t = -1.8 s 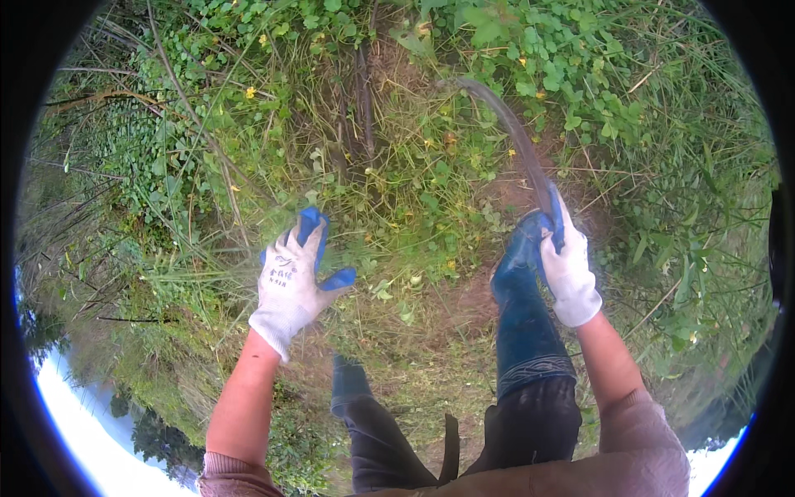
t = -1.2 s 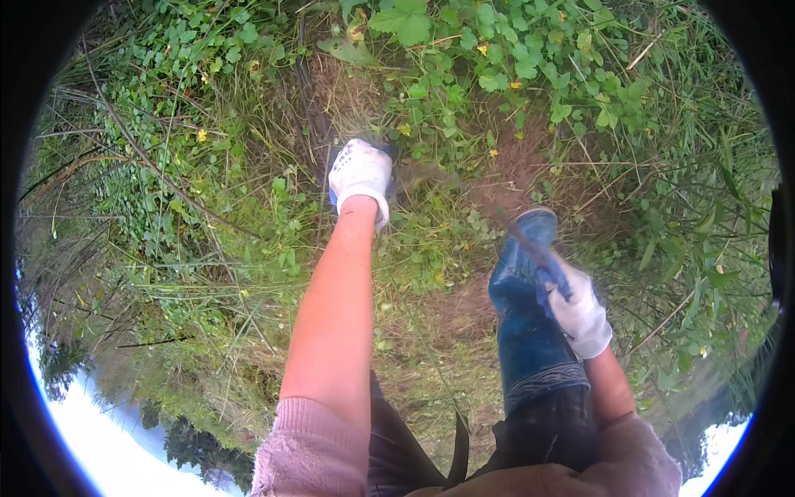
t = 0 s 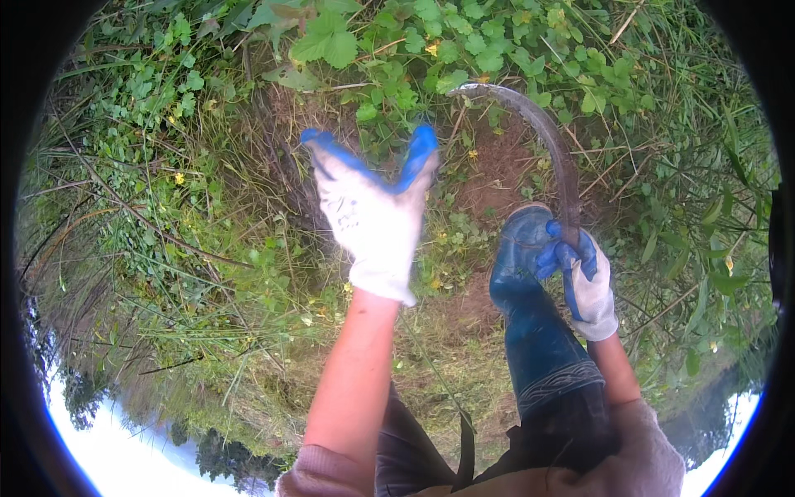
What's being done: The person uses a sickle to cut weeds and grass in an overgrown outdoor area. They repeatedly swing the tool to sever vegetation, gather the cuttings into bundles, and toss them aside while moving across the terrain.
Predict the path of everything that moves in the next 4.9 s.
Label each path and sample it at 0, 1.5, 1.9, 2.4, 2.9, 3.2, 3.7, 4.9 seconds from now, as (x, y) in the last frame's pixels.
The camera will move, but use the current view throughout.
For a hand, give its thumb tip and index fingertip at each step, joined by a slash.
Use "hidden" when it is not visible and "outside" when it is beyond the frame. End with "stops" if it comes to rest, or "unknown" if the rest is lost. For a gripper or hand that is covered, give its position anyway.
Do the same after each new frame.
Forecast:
curved metal sickle: (555, 147) (521, 241) (532, 247) (538, 252) (516, 253) (491, 222) (488, 228) (407, 195)
handful of cut leafy weeds: (397, 130) (415, 199) (394, 263) (412, 211) (397, 290) (398, 288) hidden hidden
left hand: (429, 157)/(308, 136) (405, 213)/(378, 181) (397, 281)/(382, 249) (432, 233)/(409, 226) (397, 319)/(386, 314) (408, 321)/(377, 281) (402, 242)/(398, 236) (375, 237)/(332, 198)
right hand: (565, 251)/(553, 232) (557, 281)/(556, 271) (557, 291)/(550, 284) (564, 292)/(560, 289) (553, 289)/(548, 282) (533, 257)/(531, 246) (536, 254)/(517, 226) (456, 235)/(438, 199)

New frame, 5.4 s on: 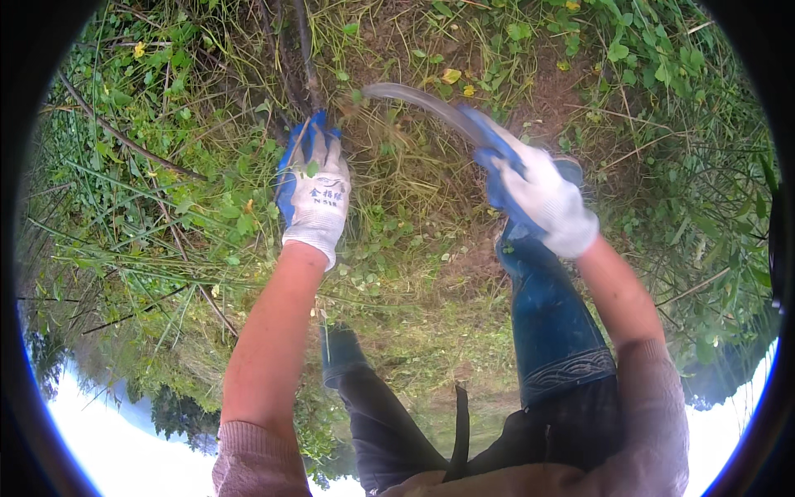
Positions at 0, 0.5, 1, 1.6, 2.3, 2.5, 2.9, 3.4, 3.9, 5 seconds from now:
curved metal sickle: (445, 112) (371, 127) (408, 133) (432, 158) (364, 145) (318, 125) (378, 138) (356, 155) (381, 222) (392, 192)
left hand: (312, 155)/(307, 126) (288, 211)/(292, 191) (334, 203)/(288, 150) (284, 204)/(283, 197) (253, 157)/(232, 114) (244, 153)/(240, 148) (240, 203)/(241, 207) (234, 257)/(233, 247) (295, 222)/(285, 172) (374, 241)/(295, 200)
right hand: (498, 176)/(482, 132) (464, 185)/(438, 134) (470, 188)/(446, 141) (509, 226)/(484, 179) (420, 193)/(397, 142) (386, 169)/(360, 122) (443, 194)/(418, 145) (427, 201)/(397, 157) (447, 253)/(413, 210) (471, 243)/(437, 197)

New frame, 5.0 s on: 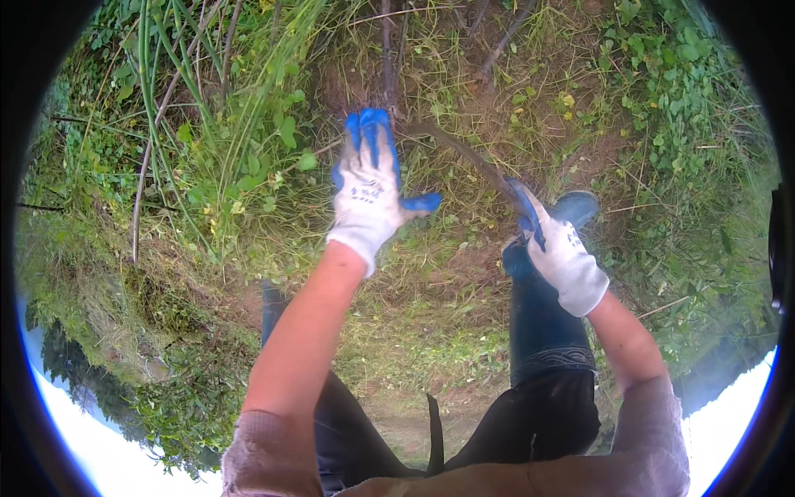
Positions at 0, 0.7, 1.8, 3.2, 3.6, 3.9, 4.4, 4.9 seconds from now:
curved metal sickle: (475, 159) (478, 200) (558, 208) outside outside outside (516, 17) outside
bundle of long grass, weeds and twigs: (211, 124) (211, 124) (191, 173) hidden outside outside outside hidden
left hand: (425, 200)/(373, 120) (347, 235)/(349, 230) (211, 217)/(214, 215) outside outside outside outside unknown
right hand: (528, 229)/(524, 178) (526, 250)/(514, 208) (582, 329)/(599, 276) outside (514, 8)/(509, 22) (560, 72)/(543, 67) (558, 100)/(546, 100) outside

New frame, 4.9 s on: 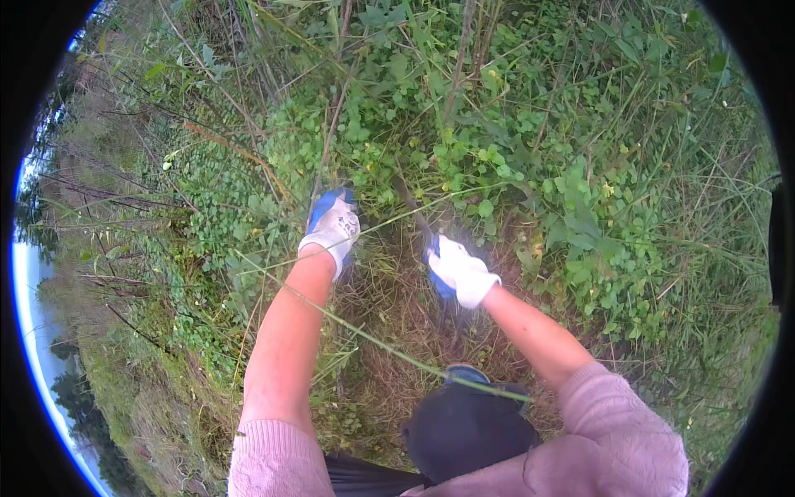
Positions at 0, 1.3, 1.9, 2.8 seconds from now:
curved metal sickle: (419, 217) (442, 317) (454, 285) (333, 221)
bundle of long grass, weeds and twigs: (317, 180) (335, 200) (296, 228) (271, 268)
left hand: (342, 188)/(354, 195) (371, 217)/(375, 214) (331, 264)/(334, 265) (301, 309)/(302, 314)
right hand: (430, 254)/(436, 262) (470, 361)/(470, 364) (481, 339)/(479, 345) (331, 255)/(333, 269)

